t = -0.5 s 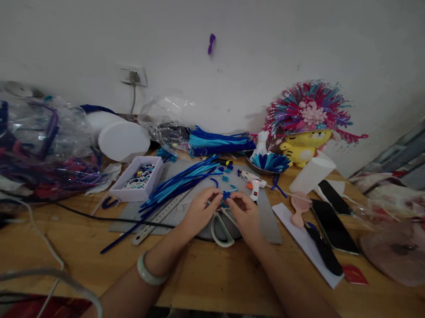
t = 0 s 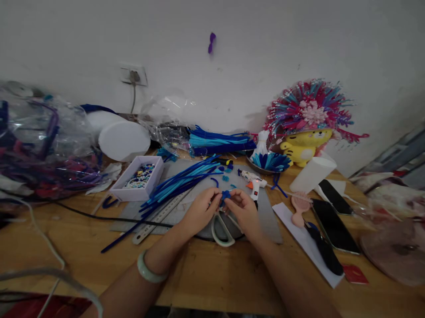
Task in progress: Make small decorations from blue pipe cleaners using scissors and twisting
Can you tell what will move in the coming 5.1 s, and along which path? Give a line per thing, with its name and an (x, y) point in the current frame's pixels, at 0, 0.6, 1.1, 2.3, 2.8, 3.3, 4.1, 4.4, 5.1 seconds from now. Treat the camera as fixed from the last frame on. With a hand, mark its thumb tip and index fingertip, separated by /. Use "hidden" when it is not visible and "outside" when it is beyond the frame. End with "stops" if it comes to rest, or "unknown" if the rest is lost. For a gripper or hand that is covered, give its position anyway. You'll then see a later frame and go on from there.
small twisted blue pipe cleaner decoration: (225, 195) (227, 201) (223, 195) (229, 202) (229, 203) (227, 199) stops
left hand: (221, 196)/(222, 201) (225, 199)/(226, 204) (220, 193)/(218, 201) (226, 201)/(224, 208) (227, 203)/(224, 209) (230, 203)/(227, 198) (226, 205)/(227, 197) (228, 207)/(232, 200) (224, 200)/(227, 200)
right hand: (225, 199)/(229, 196) (232, 202)/(225, 199) (228, 197)/(227, 196) (229, 196)/(230, 200) (229, 197)/(231, 200) (230, 194)/(233, 200) (226, 200)/(228, 204) (228, 201)/(230, 208) (226, 201)/(227, 208)

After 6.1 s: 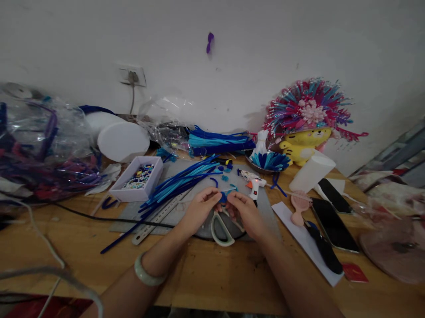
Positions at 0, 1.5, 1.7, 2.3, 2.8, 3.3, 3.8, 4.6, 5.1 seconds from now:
left hand: (224, 194)/(223, 197) (225, 197)/(224, 199) (225, 196)/(223, 197) (224, 198)/(225, 196) (226, 203)/(229, 201) (221, 204)/(227, 206) (222, 203)/(225, 206) (219, 201)/(224, 201) (224, 202)/(222, 206)

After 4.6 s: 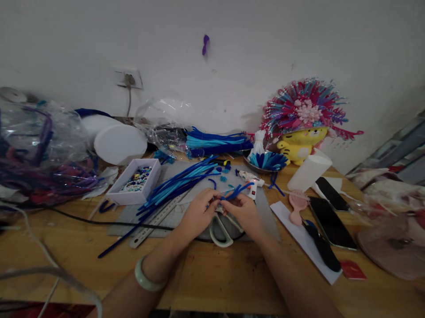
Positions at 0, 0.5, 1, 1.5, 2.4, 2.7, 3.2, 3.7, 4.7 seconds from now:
left hand: (217, 202)/(222, 202) (222, 203)/(221, 207) (219, 202)/(223, 204) (221, 198)/(219, 201) (223, 203)/(224, 205) (223, 203)/(224, 207) (221, 209)/(221, 212) (225, 198)/(223, 203) (222, 201)/(222, 200)

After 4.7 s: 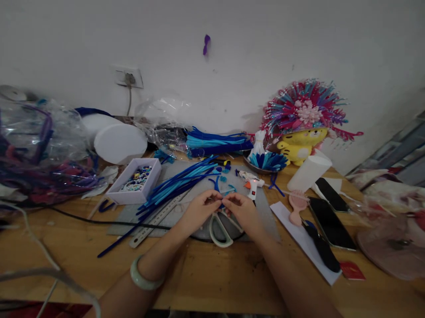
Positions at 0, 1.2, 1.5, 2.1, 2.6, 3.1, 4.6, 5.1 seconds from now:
left hand: (222, 201)/(222, 201) (220, 199)/(219, 195) (223, 205)/(224, 199) (225, 207)/(227, 202) (221, 200)/(220, 192) (224, 200)/(222, 200) (216, 197)/(217, 193) (219, 200)/(219, 201)
right hand: (223, 201)/(223, 202) (225, 203)/(220, 204) (225, 206)/(221, 208) (228, 203)/(229, 209) (226, 195)/(225, 199) (225, 200)/(225, 202) unknown

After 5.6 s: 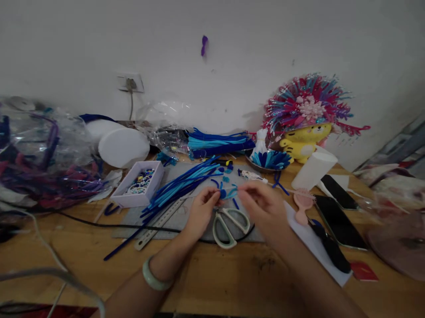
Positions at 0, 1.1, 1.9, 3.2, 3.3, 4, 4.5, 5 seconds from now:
small twisted blue pipe cleaner decoration: (222, 193) (226, 196) (225, 204) (214, 191) (212, 190) (208, 188) (216, 194) (215, 194)
left hand: (222, 194)/(221, 193) (227, 198)/(224, 196) (226, 208)/(221, 215) (215, 193)/(214, 191) (213, 192)/(211, 188) (208, 189)/(203, 186) (217, 195)/(212, 193) (217, 195)/(210, 194)
right hand: (235, 195)/(234, 193) (229, 196)/(229, 198) (228, 202)/(228, 203) (222, 226)/(229, 219) (225, 222)/(230, 219) (218, 219)/(217, 217) (220, 224)/(225, 222) (215, 221)/(222, 219)

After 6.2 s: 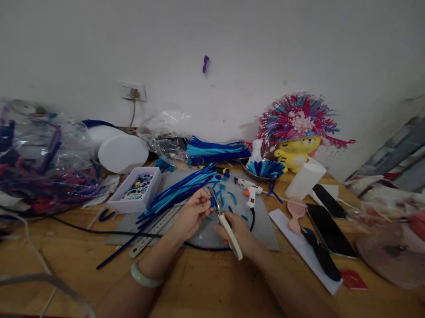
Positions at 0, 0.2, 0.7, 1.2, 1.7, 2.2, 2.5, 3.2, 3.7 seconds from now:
small twisted blue pipe cleaner decoration: (212, 201) (211, 201) (190, 189) (214, 192) (237, 171) (235, 179) stops
bent dark blue pipe cleaner offcut: hidden hidden hidden hidden hidden hidden (216, 168) (218, 206) (218, 212)
left hand: (214, 203)/(207, 201) (212, 201)/(206, 200) (191, 187)/(186, 187) (215, 196)/(214, 193) (207, 197)/(208, 192) (206, 197)/(208, 194) (207, 198)/(210, 194) (198, 194)/(204, 190) (192, 193)/(197, 189)
right hand: (212, 229)/(220, 228) (212, 228)/(217, 228) (222, 222)/(224, 219) (216, 196)/(212, 194) (238, 166)/(236, 168) (225, 174)/(226, 175) (219, 173)/(217, 172) (223, 183)/(222, 185) (237, 172)/(238, 175)

